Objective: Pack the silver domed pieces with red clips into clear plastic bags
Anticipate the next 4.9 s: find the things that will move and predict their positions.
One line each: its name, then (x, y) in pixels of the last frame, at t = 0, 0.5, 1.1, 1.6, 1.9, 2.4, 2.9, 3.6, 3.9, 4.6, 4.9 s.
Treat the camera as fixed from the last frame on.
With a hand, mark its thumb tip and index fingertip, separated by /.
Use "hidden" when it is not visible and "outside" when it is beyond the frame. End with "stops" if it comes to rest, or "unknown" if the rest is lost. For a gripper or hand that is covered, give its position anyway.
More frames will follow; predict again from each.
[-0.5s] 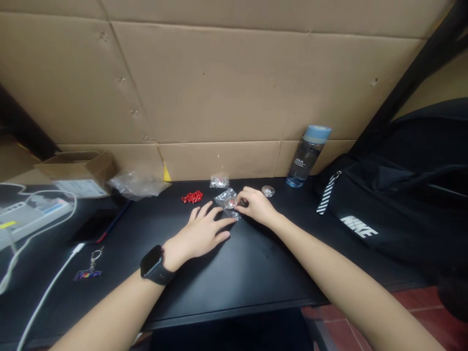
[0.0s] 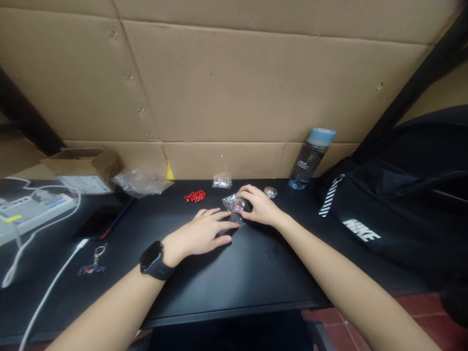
left hand: (229, 238)/(240, 227) (232, 243)/(244, 229) (228, 237)/(240, 228) (229, 213)/(231, 209) (226, 212)/(225, 214) (226, 209)/(224, 214) (223, 205)/(217, 207) (224, 208)/(229, 199) (231, 216)/(236, 202) (234, 225)/(238, 211) (233, 234)/(239, 215)
right hand: (241, 211)/(235, 199) (241, 208)/(235, 200) (241, 215)/(236, 204) (246, 212)/(245, 208) (247, 210)/(247, 212) (242, 207)/(245, 210) (245, 207)/(241, 199) (245, 208)/(237, 207) (248, 205)/(237, 202) (234, 217)/(234, 206) (243, 211)/(235, 197)

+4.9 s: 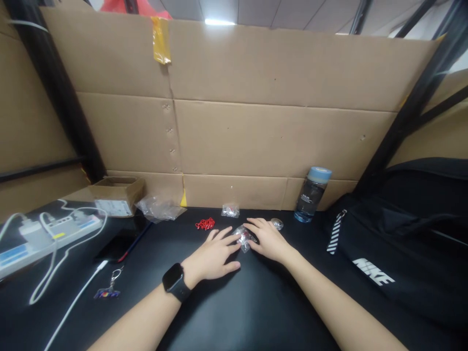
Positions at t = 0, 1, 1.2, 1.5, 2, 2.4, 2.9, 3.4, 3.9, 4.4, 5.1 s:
small clear plastic bag: (244, 238) (251, 213) stops
silver domed piece with red clip: (244, 236) (251, 213) stops
silver domed piece: (276, 223) (276, 223) (276, 223) (276, 223) (276, 223) (274, 223) (275, 224) (275, 224) (248, 241) stops
right hand: (249, 241)/(242, 227) (253, 227)/(249, 218) (251, 232)/(249, 220) (245, 245)/(242, 230) (255, 237)/(252, 218) (273, 228)/(273, 218) (278, 229)/(275, 226) (279, 231)/(273, 226) (252, 247)/(244, 241) stops

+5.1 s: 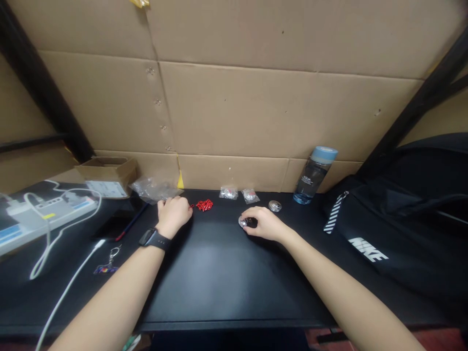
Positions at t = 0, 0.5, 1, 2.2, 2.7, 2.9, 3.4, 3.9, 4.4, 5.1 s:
silver domed piece: (243, 221) (241, 219) (237, 221) (237, 221) (238, 215) (237, 215) (235, 216) (232, 217) (232, 216) (234, 212)
small red clip: (191, 207) (197, 199) (227, 221) (232, 224) (234, 214) (234, 216) (233, 217) hidden hidden (229, 211)
left hand: (190, 207)/(188, 211) (194, 201)/(195, 205) (227, 223)/(232, 223) (231, 223)/(232, 224) (231, 215)/(231, 216) (231, 215)/(231, 218) (231, 216)/(231, 219) (229, 217)/(231, 220) (230, 215)/(231, 220) (230, 207)/(233, 212)
right hand: (247, 227)/(240, 223) (244, 227)/(236, 216) (241, 228)/(234, 217) (239, 230)/(234, 215) (237, 228)/(237, 204) (236, 228)/(237, 204) (233, 229)/(236, 205) (232, 230)/(233, 209) (231, 228)/(235, 206) (233, 225)/(239, 197)

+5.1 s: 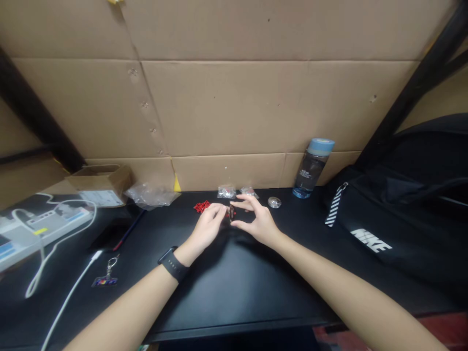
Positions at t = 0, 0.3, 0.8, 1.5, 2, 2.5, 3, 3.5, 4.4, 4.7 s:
small red clip: (227, 212) (231, 213) (230, 216) (237, 216) (242, 214) (240, 210) stops
left hand: (228, 208)/(232, 213) (232, 212)/(231, 203) (236, 226)/(235, 210) (237, 226)/(236, 214) (234, 231)/(245, 221) (236, 230)/(243, 220) (238, 232)/(242, 219) (237, 232)/(240, 220) (238, 236)/(242, 226) (238, 239)/(243, 230)
right hand: (231, 226)/(236, 198) (232, 226)/(234, 201) (236, 218)/(236, 217) (243, 215)/(243, 216) (244, 211)/(244, 214) (273, 208)/(269, 199) (276, 208)/(270, 200) (275, 207)/(270, 196) (276, 207)/(269, 202) (275, 214)/(268, 203)

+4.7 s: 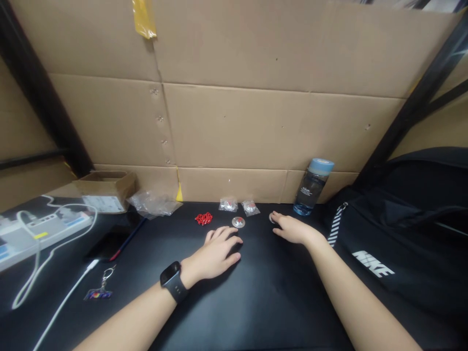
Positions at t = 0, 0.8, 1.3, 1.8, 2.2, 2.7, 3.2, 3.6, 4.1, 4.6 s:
silver domed piece: (273, 218) (273, 225) (274, 228) (266, 232) (250, 245) (251, 245) (247, 242) (244, 241) (247, 232) (243, 239)
small red clip: hidden hidden hidden hidden hidden hidden (213, 215) (222, 220) (225, 225) (230, 233)
left hand: (238, 256)/(243, 246) (224, 233)/(227, 232) (208, 220)/(211, 220) (195, 214)/(201, 212) (201, 224)/(206, 219) (208, 221)/(210, 223) (208, 215)/(211, 219) (216, 224)/(220, 225) (225, 228)/(227, 226) (229, 233)/(231, 234)
right hand: (276, 231)/(268, 219) (280, 232)/(268, 220) (281, 236)/(268, 224) (268, 229)/(264, 233) (257, 241)/(251, 246) (256, 258)/(250, 248) (253, 256)/(249, 245) (245, 256)/(243, 239) (254, 239)/(244, 229) (251, 243)/(245, 239)

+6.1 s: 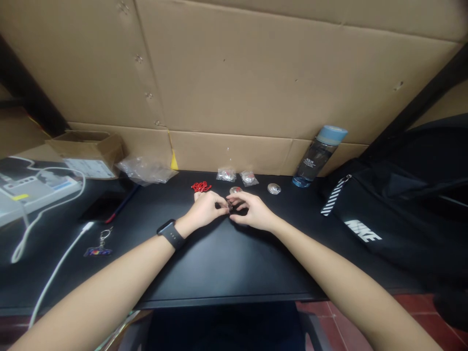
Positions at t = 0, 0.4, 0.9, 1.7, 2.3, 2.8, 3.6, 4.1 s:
silver domed piece: (230, 207) (230, 207) (230, 206) (230, 208) (232, 201) (231, 200) (231, 206) (234, 198)
small red clip: (227, 208) (228, 205) (227, 204) (228, 206) hidden hidden (235, 205) (237, 198)
left hand: (228, 209)/(227, 212) (230, 207)/(230, 209) (231, 206)/(230, 207) (230, 207)/(231, 210) (231, 200)/(231, 202) (229, 200)/(229, 204) (230, 206)/(231, 210) (234, 200)/(234, 198)
right hand: (232, 218)/(227, 200) (233, 218)/(228, 200) (232, 215)/(227, 198) (231, 220)/(231, 192) (233, 209)/(236, 190) (231, 211)/(235, 192) (231, 215)/(232, 190) (235, 211)/(236, 183)

